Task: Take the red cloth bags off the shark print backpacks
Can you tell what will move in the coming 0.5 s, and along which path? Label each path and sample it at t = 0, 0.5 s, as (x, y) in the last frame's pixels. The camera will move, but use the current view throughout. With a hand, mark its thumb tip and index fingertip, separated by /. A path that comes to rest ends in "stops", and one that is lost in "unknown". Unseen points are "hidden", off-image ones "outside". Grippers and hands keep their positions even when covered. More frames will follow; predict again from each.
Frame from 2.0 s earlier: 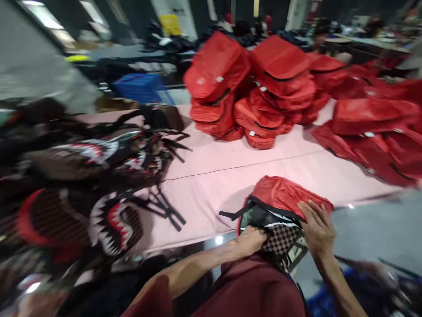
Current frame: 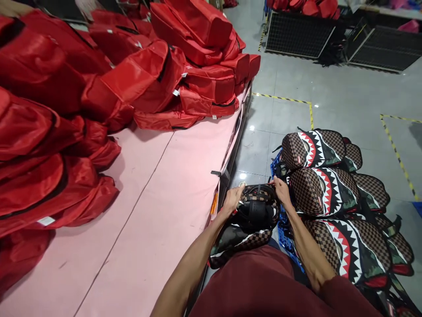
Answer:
left hand: (245, 184)/(237, 196) (231, 188)/(227, 192)
right hand: (272, 179)/(269, 188) (276, 191)/(275, 204)

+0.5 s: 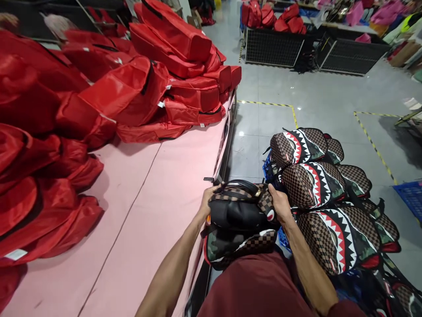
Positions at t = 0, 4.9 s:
shark print backpack with red cloth lining: (241, 220) (243, 212)
left hand: (224, 190)/(221, 195) (223, 221)/(220, 221)
right hand: (267, 187)/(268, 200) (270, 202)/(266, 210)

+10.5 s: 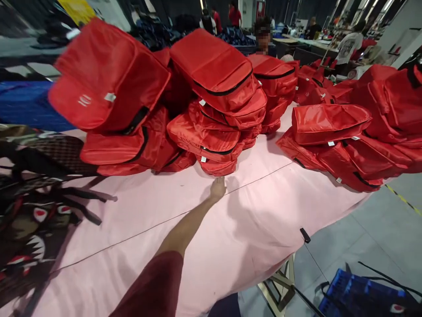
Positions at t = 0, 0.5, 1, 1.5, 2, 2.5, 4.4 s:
shark print backpack with red cloth lining: (218, 165) (216, 171) (221, 248) outside outside outside outside
left hand: (225, 187)/(224, 179) (217, 183)/(219, 178) (232, 290)/(233, 290) outside outside (222, 283)/(227, 278) unknown

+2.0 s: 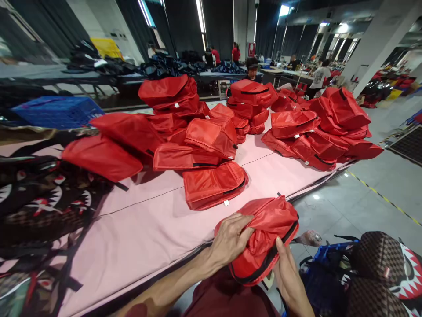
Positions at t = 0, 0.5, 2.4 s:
shark print backpack with red cloth lining: (258, 238) (232, 202) (308, 240)
left hand: (252, 227)/(257, 232) (217, 183)/(219, 186) unknown
right hand: (276, 241)/(273, 230) (262, 235)/(259, 243) (325, 221)/(323, 231)

